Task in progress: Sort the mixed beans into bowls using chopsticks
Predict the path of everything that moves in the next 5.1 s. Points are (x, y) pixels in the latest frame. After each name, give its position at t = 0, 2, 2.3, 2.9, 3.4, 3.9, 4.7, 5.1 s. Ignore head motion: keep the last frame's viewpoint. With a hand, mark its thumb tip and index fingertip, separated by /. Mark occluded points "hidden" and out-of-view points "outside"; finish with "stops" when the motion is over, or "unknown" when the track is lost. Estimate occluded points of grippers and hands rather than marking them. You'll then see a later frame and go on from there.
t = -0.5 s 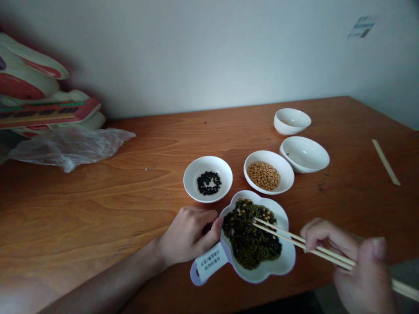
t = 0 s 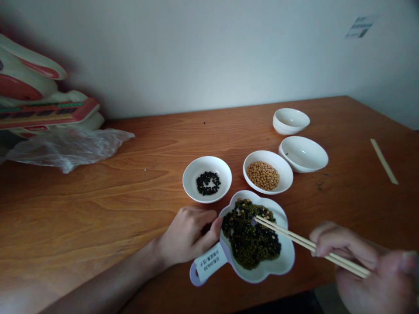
pair of wooden chopsticks: (318, 249) (321, 246) (322, 243) (325, 238) (328, 238) (304, 253) (302, 255) (302, 257)
right hand: (408, 254)/(319, 260) (314, 238)/(301, 251) unknown

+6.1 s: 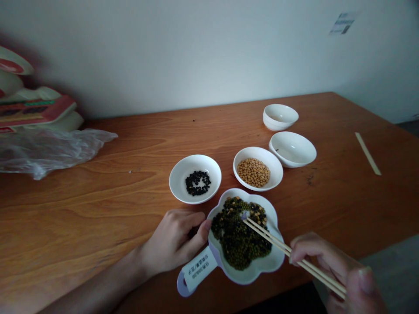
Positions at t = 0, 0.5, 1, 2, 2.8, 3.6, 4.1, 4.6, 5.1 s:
pair of wooden chopsticks: (298, 259) (313, 265) (322, 274) (313, 270) (303, 262) (308, 258) stops
right hand: (356, 269)/(294, 265) (364, 274)/(302, 267) (367, 275)/(305, 274) (341, 265)/(286, 260) (337, 262)/(284, 256) (359, 268)/(284, 248) (366, 268)/(291, 255) (341, 256)/(283, 250) (348, 256)/(290, 253)

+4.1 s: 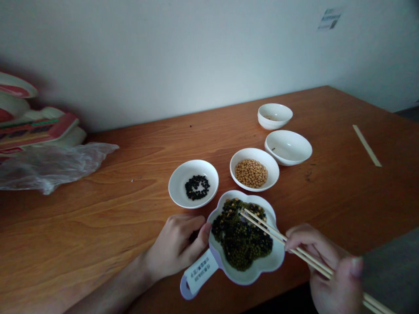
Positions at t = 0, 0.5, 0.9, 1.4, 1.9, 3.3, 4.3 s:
pair of wooden chopsticks: (306, 256) (306, 257) (306, 255) (325, 214) hidden (304, 245) (306, 246)
yellow soybean: hidden hidden (241, 213) (258, 170) hidden hidden hidden
right hand: (359, 262)/(289, 254) (337, 252)/(282, 249) (344, 251)/(289, 251) outside/(331, 219) unknown

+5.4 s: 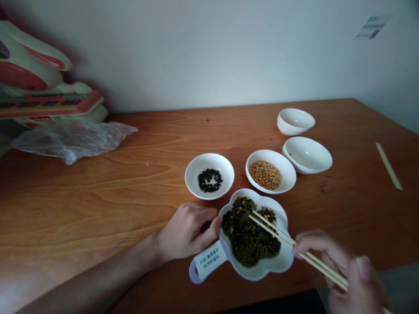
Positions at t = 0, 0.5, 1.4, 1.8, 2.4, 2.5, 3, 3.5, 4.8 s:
pair of wooden chopsticks: (311, 258) (311, 254) (311, 255) (311, 256) (303, 222) (303, 223) (311, 254) (297, 251) (316, 284)
black bean: hidden hidden hidden (248, 208) (232, 172) (221, 173) hidden hidden hidden
right hand: (357, 260)/(298, 255) (366, 256)/(294, 248) (357, 255)/(292, 247) (352, 252)/(291, 249) (414, 248)/(291, 224) (390, 225)/(277, 214) (404, 284)/(311, 259) (360, 269)/(297, 259) (400, 285)/(311, 293)

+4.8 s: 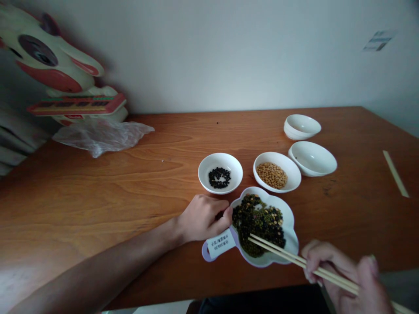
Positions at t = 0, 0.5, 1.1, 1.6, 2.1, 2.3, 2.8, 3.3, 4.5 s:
pair of wooden chopsticks: (318, 270) (309, 270) (307, 269) (306, 276) (302, 280) (307, 271) (319, 277) (325, 265) (331, 253)
right hand: (391, 269)/(312, 280) (386, 274)/(300, 280) (378, 271)/(301, 280) (355, 274)/(296, 281) (337, 283)/(294, 280) (353, 283)/(304, 276) (394, 304)/(312, 285) (395, 258)/(306, 258) (352, 251)/(330, 259)

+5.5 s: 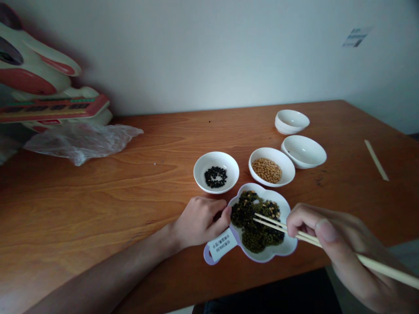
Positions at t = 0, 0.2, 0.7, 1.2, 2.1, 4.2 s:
pair of wooden chopsticks: (325, 242) (324, 243) (324, 246) (322, 247) (314, 218) hidden

